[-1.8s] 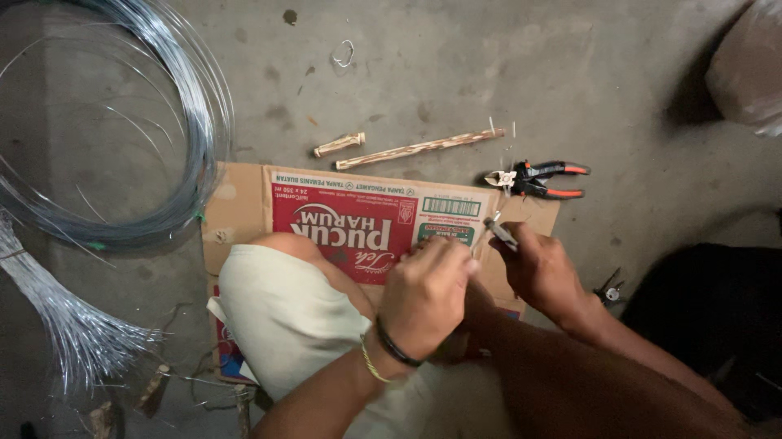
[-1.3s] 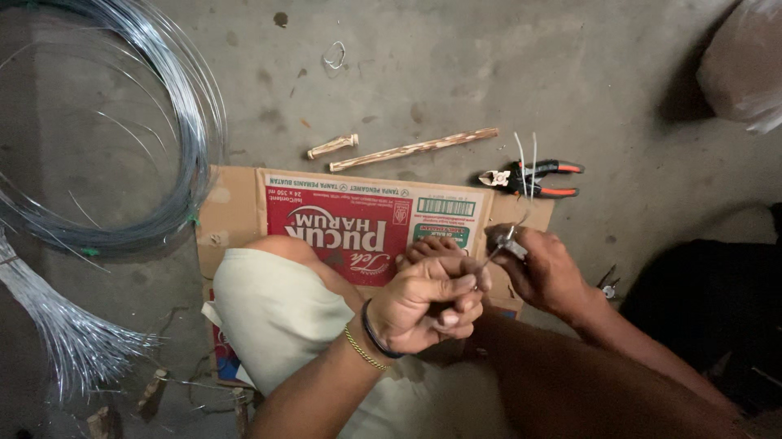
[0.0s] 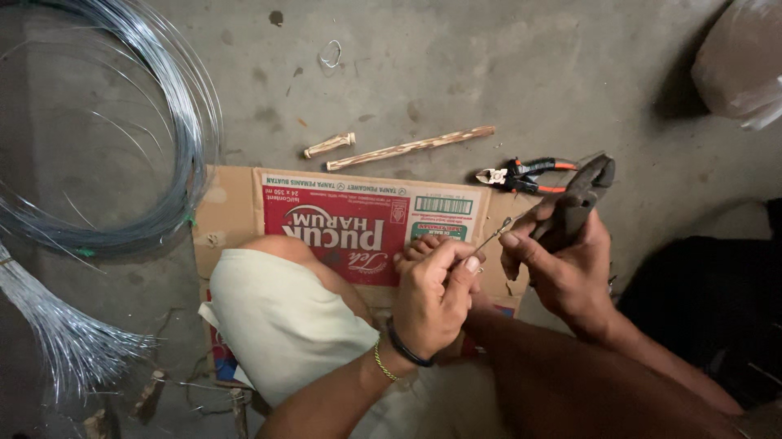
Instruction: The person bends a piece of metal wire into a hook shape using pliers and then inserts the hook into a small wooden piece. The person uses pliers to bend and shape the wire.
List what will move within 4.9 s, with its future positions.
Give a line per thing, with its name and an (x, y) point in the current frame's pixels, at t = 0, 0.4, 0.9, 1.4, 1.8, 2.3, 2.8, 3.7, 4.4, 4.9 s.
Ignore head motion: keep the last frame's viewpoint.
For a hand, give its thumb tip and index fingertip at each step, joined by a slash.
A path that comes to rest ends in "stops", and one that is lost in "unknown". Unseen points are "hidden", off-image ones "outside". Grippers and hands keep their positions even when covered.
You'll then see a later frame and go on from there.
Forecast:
bent metal wire piece: (505, 226) (502, 232) (504, 241) (498, 232) (493, 223) (499, 220) (521, 237) (503, 224) stops
dark grey pliers: (578, 200) (518, 239) (507, 250) (505, 242) (500, 237) (505, 235) (520, 248) (508, 241) (515, 238) (508, 249)
left hand: (474, 257)/(477, 263) (453, 266)/(464, 275) (453, 267)/(463, 277) (464, 266)/(472, 274) (463, 255)/(467, 263) (468, 261)/(466, 250) (470, 274)/(480, 285) (470, 271)/(469, 269) (455, 247)/(493, 255) (483, 279)/(486, 281)
right hand: (512, 239)/(542, 213) (506, 248)/(504, 231) (519, 247)/(505, 228) (506, 246)/(512, 234) (497, 249)/(504, 230) (495, 248)/(503, 233) (506, 251)/(508, 236) (497, 255)/(507, 233) (508, 254)/(505, 240) (498, 260)/(499, 253)

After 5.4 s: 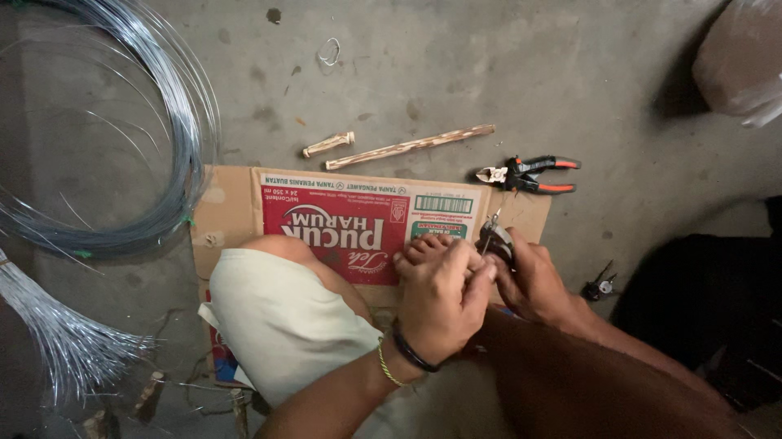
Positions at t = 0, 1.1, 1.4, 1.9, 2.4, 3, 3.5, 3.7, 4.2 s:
bent metal wire piece: (495, 219) (485, 216) (485, 213) (479, 216) (502, 226) (496, 220) (488, 211) (483, 213) (494, 223)
left hand: (484, 269)/(473, 268) (483, 268)/(474, 266) (458, 272)/(467, 246) (469, 258)/(469, 265) (466, 277)/(473, 288) (473, 268)/(464, 267) (457, 266)/(460, 254) (460, 255)/(458, 254) (456, 270)/(462, 282)
right hand: (488, 258)/(496, 253) (486, 256)/(496, 245) (483, 253)/(500, 247) (484, 254)/(498, 244) (485, 261)/(482, 233) (493, 256)/(503, 243) (490, 247)/(500, 231) (490, 249)/(497, 229) (494, 260)/(485, 235)

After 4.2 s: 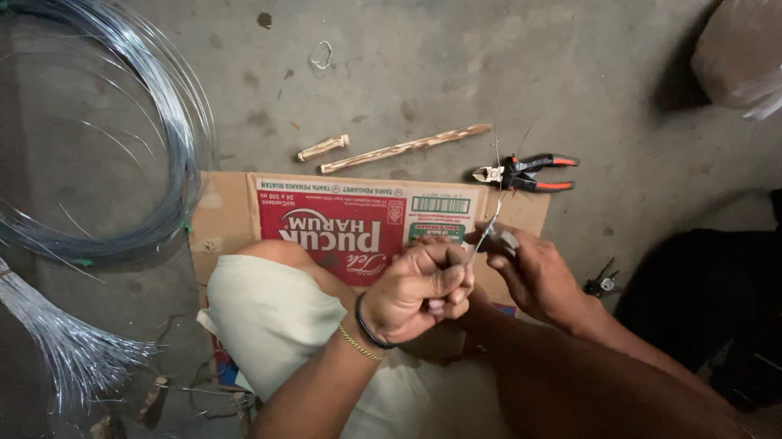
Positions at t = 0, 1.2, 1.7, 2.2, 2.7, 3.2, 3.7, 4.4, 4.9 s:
bent metal wire piece: (492, 221) (491, 215) (497, 224) (488, 215) (491, 219) (501, 231) (493, 214) (481, 220) (458, 230)
dark grey pliers: (502, 241) (497, 237) (503, 244) (493, 238) (496, 239) (504, 250) (496, 236) (491, 221) (490, 219)
left hand: (454, 268)/(460, 279) (469, 269)/(463, 274) (461, 275)/(460, 286) (460, 264)/(454, 265) (456, 264)/(456, 272) (453, 279)/(457, 292) (465, 263)/(458, 263) (431, 246)/(428, 261) (431, 203)/(437, 222)
right hand: (494, 258)/(484, 232) (492, 259)/(498, 246) (493, 261)/(488, 235) (487, 258)/(498, 243) (487, 257)/(490, 227) (491, 262)/(490, 229) (493, 257)/(500, 234) (507, 223)/(524, 199) (490, 250)/(484, 250)

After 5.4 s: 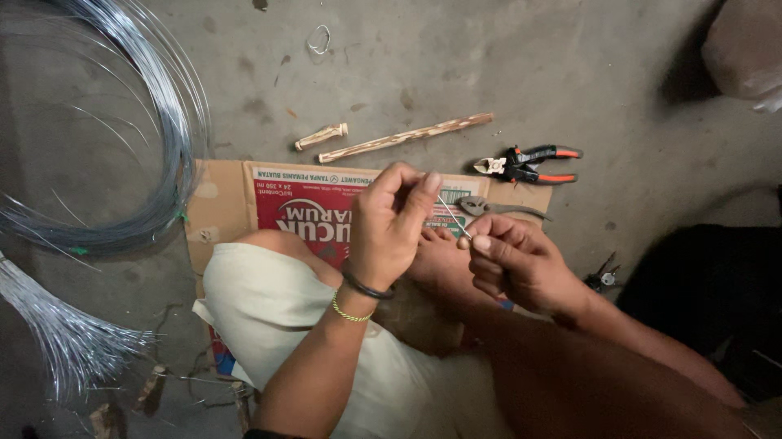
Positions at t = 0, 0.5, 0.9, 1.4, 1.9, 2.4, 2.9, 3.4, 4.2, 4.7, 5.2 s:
bent metal wire piece: (455, 218) (460, 233) (462, 207) (469, 204) (494, 213) (494, 205) (491, 210) (479, 198) (481, 199) (476, 203) (475, 194)
dark grey pliers: (489, 209) (489, 209) (489, 209) (496, 207) (507, 228) (496, 228) (498, 228) (491, 216) (490, 219) (490, 209) (490, 209)
left hand: (435, 176)/(429, 194) (443, 225)/(446, 215) (450, 226)/(460, 233) (453, 230)/(465, 232) (450, 244)/(459, 215) (456, 243)/(463, 213) (467, 236)/(474, 235) (462, 226)/(475, 230) (463, 228)/(470, 224) (464, 223)/(478, 226) (457, 216)/(473, 220)
right hand: (483, 240)/(473, 248) (485, 241)/(483, 236) (560, 179)/(595, 156) (509, 237)/(518, 209) (500, 251)/(496, 219) (495, 240)/(494, 211) (508, 236)/(501, 214) (490, 232)/(487, 201) (499, 235)/(492, 204) (494, 213)/(489, 195) (490, 225)/(488, 191)

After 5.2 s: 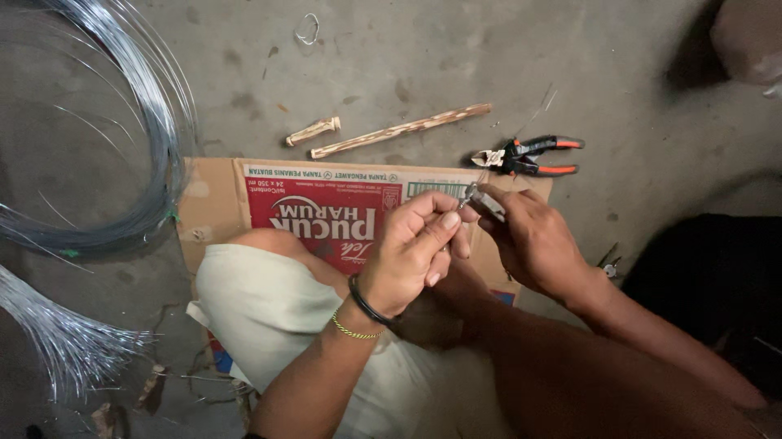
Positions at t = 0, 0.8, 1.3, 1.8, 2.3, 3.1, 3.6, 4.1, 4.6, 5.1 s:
bent metal wire piece: (472, 191) (477, 194) (464, 179) (454, 179) (445, 196) (425, 221) (434, 265) (423, 256) (371, 252) (350, 187)
dark grey pliers: (487, 207) (489, 207) (475, 198) (478, 185) hidden hidden hidden hidden (375, 323) (375, 323)
left hand: (453, 215)/(469, 219) (453, 219)/(471, 226) (439, 202)/(447, 195) (421, 191)/(438, 189) (428, 177)/(418, 143) (387, 170)/(395, 167) (394, 248)/(403, 228) (377, 243)/(385, 237) (304, 201)/(314, 182) (352, 183)/(351, 169)
right hand: (487, 223)/(486, 188) (493, 226)/(491, 193) (482, 224)/(486, 204) (488, 206)/(484, 171) (461, 202)/(457, 196) (464, 253)/(441, 248) (465, 297)/(451, 296) (459, 277)/(454, 282) (468, 260)/(452, 245) (448, 246)/(442, 237)

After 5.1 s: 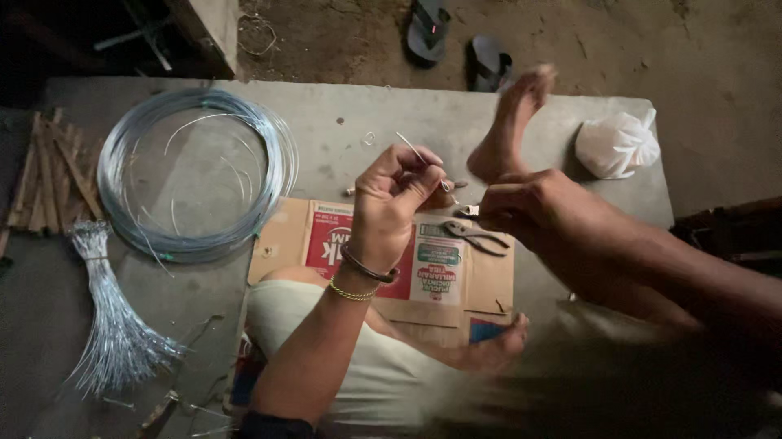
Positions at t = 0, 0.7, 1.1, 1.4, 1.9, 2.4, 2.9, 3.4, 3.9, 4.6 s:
bent metal wire piece: (434, 174) (446, 182) (445, 173) (446, 184) (428, 179) (457, 174) (456, 165) (444, 183) (434, 169) (435, 167)
short wooden piece: (351, 190) (351, 190) (351, 190) (351, 190) (351, 190) (375, 141) (458, 214) (448, 211) (439, 215) (438, 218)
left hand: (437, 171)/(437, 163) (450, 184)/(450, 186) (450, 182)/(447, 182) (448, 182)/(448, 184) (444, 191)/(444, 190) (380, 137)/(380, 127) (452, 186)/(463, 180) (457, 189)/(449, 195) (448, 179)/(450, 191) (447, 176)/(443, 181)
right hand: (491, 228)/(486, 223) (457, 241)/(464, 233) (464, 233)/(462, 225) (471, 223)/(467, 220) (468, 212)/(470, 212) (477, 206)/(473, 211) (480, 204)/(479, 207) (468, 212)/(478, 194) (467, 215)/(461, 190) (467, 213)/(461, 197)

